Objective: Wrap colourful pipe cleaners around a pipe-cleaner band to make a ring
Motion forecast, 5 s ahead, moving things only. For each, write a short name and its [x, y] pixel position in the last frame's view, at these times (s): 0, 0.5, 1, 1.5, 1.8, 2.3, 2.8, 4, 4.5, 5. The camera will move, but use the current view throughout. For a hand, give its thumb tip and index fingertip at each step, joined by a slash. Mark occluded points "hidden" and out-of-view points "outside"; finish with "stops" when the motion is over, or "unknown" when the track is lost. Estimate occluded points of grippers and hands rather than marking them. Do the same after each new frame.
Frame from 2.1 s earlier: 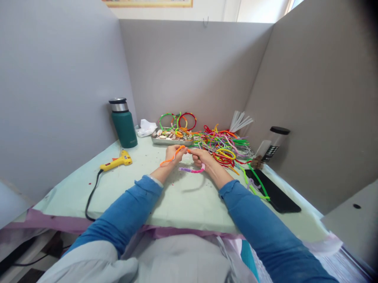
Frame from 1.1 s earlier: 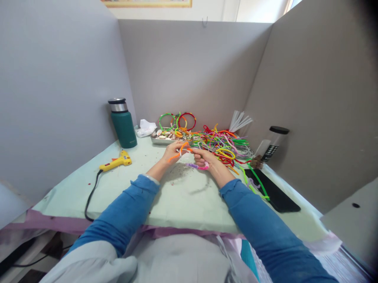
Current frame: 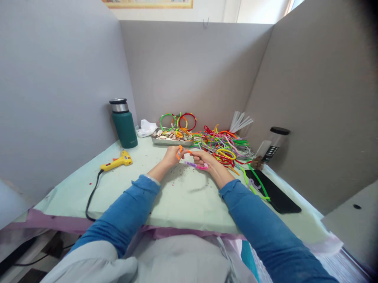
multicoloured pipe-cleaner band: [200, 164] [199, 165] [198, 165] [198, 165] [198, 163] [199, 165] [197, 164] [191, 149] [192, 147] [197, 158]
orange pipe cleaner: [181, 151] [180, 150] [186, 154] [180, 152] [178, 151] [181, 151] [177, 154] [166, 152] [165, 151] [174, 150]
left hand: [188, 151]/[186, 157] [188, 151]/[188, 157] [188, 151]/[188, 157] [188, 152]/[185, 153] [186, 151]/[188, 152] [188, 155]/[188, 153] [187, 153]/[186, 158] [177, 144]/[179, 148] [177, 143]/[178, 146] [185, 149]/[185, 153]

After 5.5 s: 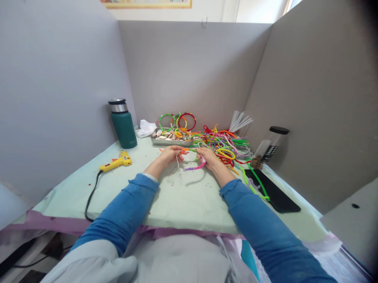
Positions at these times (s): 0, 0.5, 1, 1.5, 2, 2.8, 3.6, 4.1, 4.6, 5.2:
multicoloured pipe-cleaner band: [200, 158] [196, 160] [196, 164] stops
orange pipe cleaner: [179, 152] [181, 148] [184, 153] [184, 154] [183, 156] [179, 160] [177, 152] [176, 152] [178, 148] [181, 149]
left hand: [184, 152]/[184, 149] [185, 149]/[183, 151] [187, 151]/[186, 157] [184, 153]/[185, 151] [185, 155]/[188, 153] [185, 154]/[187, 154] [187, 151]/[185, 150] [186, 150]/[182, 151] [188, 150]/[186, 150] [188, 153]/[188, 151]
right hand: [195, 149]/[196, 152] [190, 151]/[189, 154] stops

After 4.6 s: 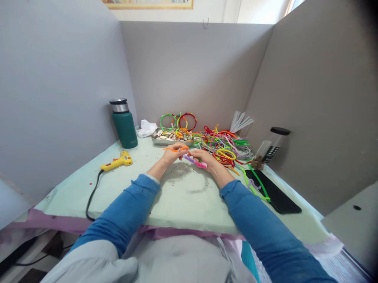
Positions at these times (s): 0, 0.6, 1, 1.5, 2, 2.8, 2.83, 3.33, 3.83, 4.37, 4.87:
orange pipe cleaner: [179, 149] [181, 149] [181, 150] [185, 154] [184, 152] [185, 154] [185, 154] [186, 157] [182, 161] [177, 153] [181, 153]
left hand: [189, 151]/[187, 150] [189, 153]/[188, 151] [188, 153]/[186, 158] [188, 153]/[186, 158] [187, 152]/[187, 151] [184, 155]/[188, 153] [184, 155]/[188, 153] [187, 156]/[190, 154] [186, 156]/[190, 155] [187, 153]/[187, 155] [189, 152]/[185, 151]

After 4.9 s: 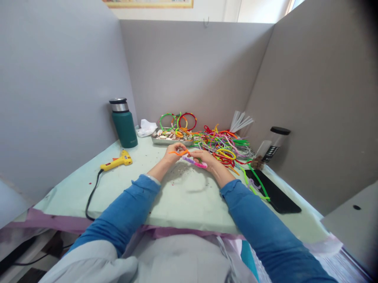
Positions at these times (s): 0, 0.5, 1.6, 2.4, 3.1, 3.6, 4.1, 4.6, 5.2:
multicoloured pipe-cleaner band: [200, 164] [199, 163] [199, 165] [198, 165] [198, 166] [195, 169] [202, 160] [208, 162] [210, 163]
orange pipe cleaner: [181, 153] [181, 149] [186, 152] [186, 153] [186, 155] [181, 159] [181, 157] [184, 154] [191, 153]
left hand: [189, 151]/[185, 151] [188, 152]/[189, 149] [187, 152]/[188, 151] [187, 152]/[186, 154] [188, 155]/[186, 159] [189, 153]/[186, 158] [186, 151]/[188, 154] [190, 154]/[191, 152] [189, 157]/[192, 155]

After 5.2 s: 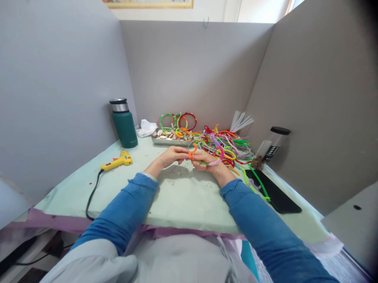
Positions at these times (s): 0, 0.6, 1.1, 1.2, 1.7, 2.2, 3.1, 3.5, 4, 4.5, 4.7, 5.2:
multicoloured pipe-cleaner band: [210, 163] [209, 161] [194, 164] [192, 166] [194, 161] [206, 160] [203, 161] [197, 165] [194, 170] [194, 167] [194, 167] [204, 160]
orange pipe cleaner: [191, 153] [194, 146] [184, 147] [183, 146] [186, 155] [188, 156] [185, 157] [184, 158] [181, 165] [187, 165] [188, 165] [190, 156]
left hand: [189, 156]/[191, 155] [190, 151]/[189, 153] [183, 154]/[183, 155] [182, 154]/[183, 155] [185, 152]/[184, 151] [191, 155]/[191, 153] [189, 157]/[187, 157] [185, 158]/[184, 158] [186, 156]/[183, 158] [187, 155]/[180, 160] [188, 154]/[180, 159] [187, 150]/[186, 152]

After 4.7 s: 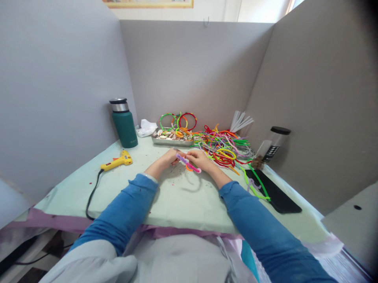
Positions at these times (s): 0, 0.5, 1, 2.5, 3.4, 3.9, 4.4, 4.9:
multicoloured pipe-cleaner band: [194, 167] [204, 160] [209, 160] [198, 160] [195, 162] [192, 164] [192, 164] [203, 158]
orange pipe cleaner: [188, 165] [190, 156] [193, 152] [189, 156] [185, 157] [182, 159] [178, 159] [186, 152]
left hand: [188, 154]/[180, 159] [187, 150]/[186, 152] [189, 152]/[189, 151] [187, 154]/[184, 160] [185, 153]/[182, 159] [187, 154]/[179, 159] [188, 151]/[182, 158] [187, 150]/[188, 150]

